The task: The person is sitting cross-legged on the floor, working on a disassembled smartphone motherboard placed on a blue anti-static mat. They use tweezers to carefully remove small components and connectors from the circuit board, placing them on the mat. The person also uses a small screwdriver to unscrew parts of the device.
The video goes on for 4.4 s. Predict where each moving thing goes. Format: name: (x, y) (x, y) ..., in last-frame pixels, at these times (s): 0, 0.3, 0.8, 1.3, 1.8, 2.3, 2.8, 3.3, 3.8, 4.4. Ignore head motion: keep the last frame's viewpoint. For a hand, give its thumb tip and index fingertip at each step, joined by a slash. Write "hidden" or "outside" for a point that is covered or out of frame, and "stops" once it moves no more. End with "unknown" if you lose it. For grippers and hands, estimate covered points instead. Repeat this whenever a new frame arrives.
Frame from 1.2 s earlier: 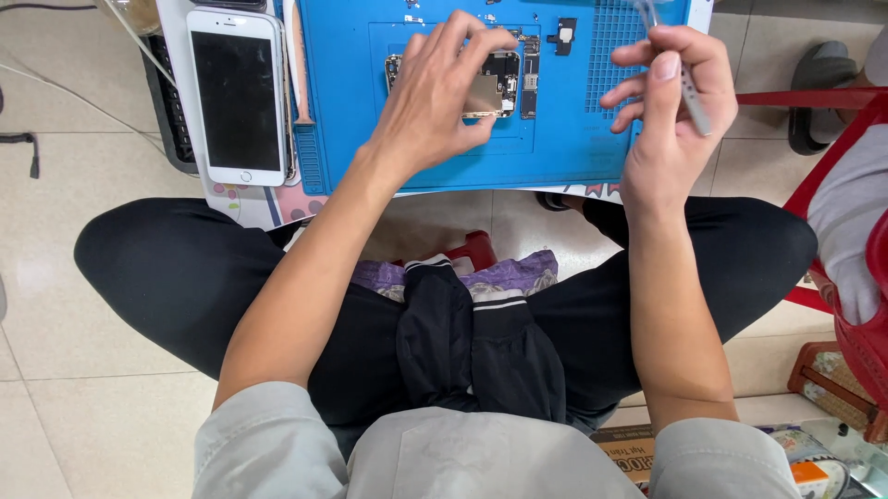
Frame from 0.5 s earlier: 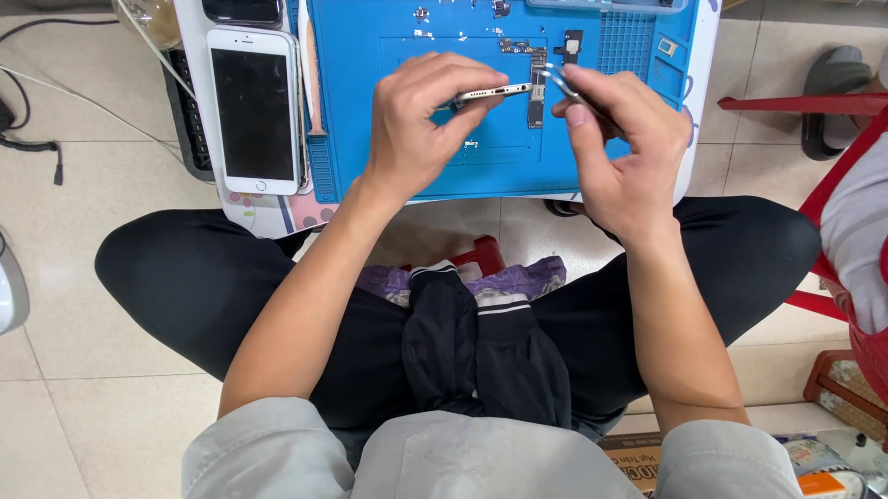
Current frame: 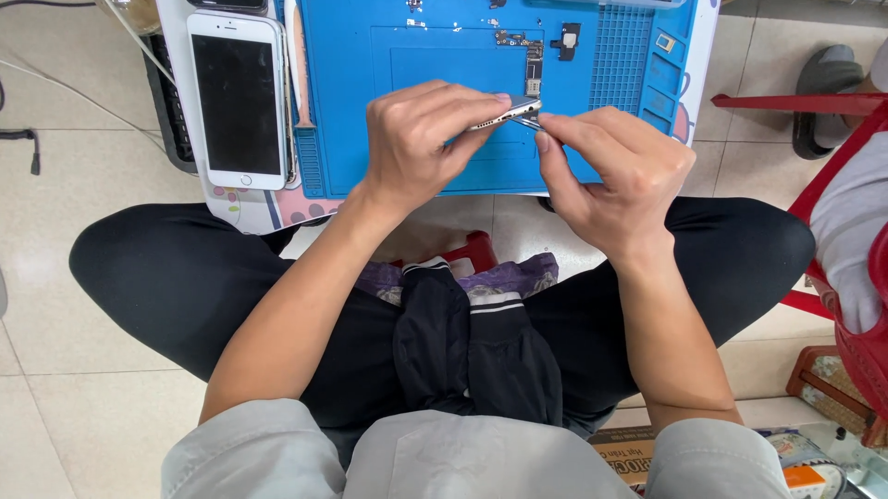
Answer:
silver phone back housing: (499, 114) (504, 118) (503, 111) (504, 113) (502, 115) (505, 116) (505, 116) (501, 117) (503, 121) (482, 108)
curved metal tweezers: (538, 128) (539, 134) (545, 136) (577, 158) (582, 156) (556, 153) (542, 152) (546, 152) (580, 148) (601, 145)
left hand: (502, 110)/(509, 107) (511, 120)/(516, 113) (514, 123)/(519, 116) (514, 128)/(520, 126) (508, 116)/(515, 118) (512, 124)/(519, 116) (517, 131)/(522, 125) (514, 133)/(517, 127) (511, 123)/(515, 119) (504, 131)/(507, 128)
right hand: (545, 124)/(540, 122) (542, 128)/(541, 128) (546, 131)/(549, 131) (550, 141)/(543, 145) (558, 140)/(551, 143) (548, 141)/(550, 134) (546, 145)/(547, 146) (543, 143)/(541, 146) (555, 137)/(551, 136) (583, 142)/(586, 130)

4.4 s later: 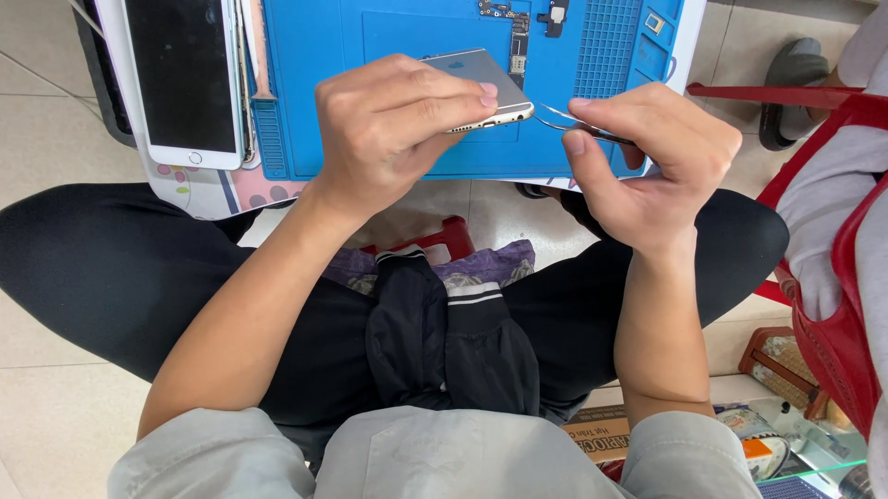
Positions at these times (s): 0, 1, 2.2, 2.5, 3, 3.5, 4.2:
silver phone back housing: (466, 83) (452, 82) (441, 75) (414, 80) (397, 110) (381, 102) (388, 111)
curved metal tweezers: (594, 130) (534, 123) (642, 66) (614, 96) (603, 114) stops
left hand: (490, 111)/(494, 107) (493, 99)/(489, 110) (438, 43)/(439, 29) (397, 8)/outside (391, 31)/(401, 39) (368, 34)/(372, 47) (393, 42)/(399, 55)
right hand: (574, 126)/(578, 113) (537, 116)/(537, 113) (633, 44)/(627, 40) (620, 68)/(628, 76) (670, 116)/(689, 112) (696, 242)/(747, 219) (644, 314)/(715, 305)

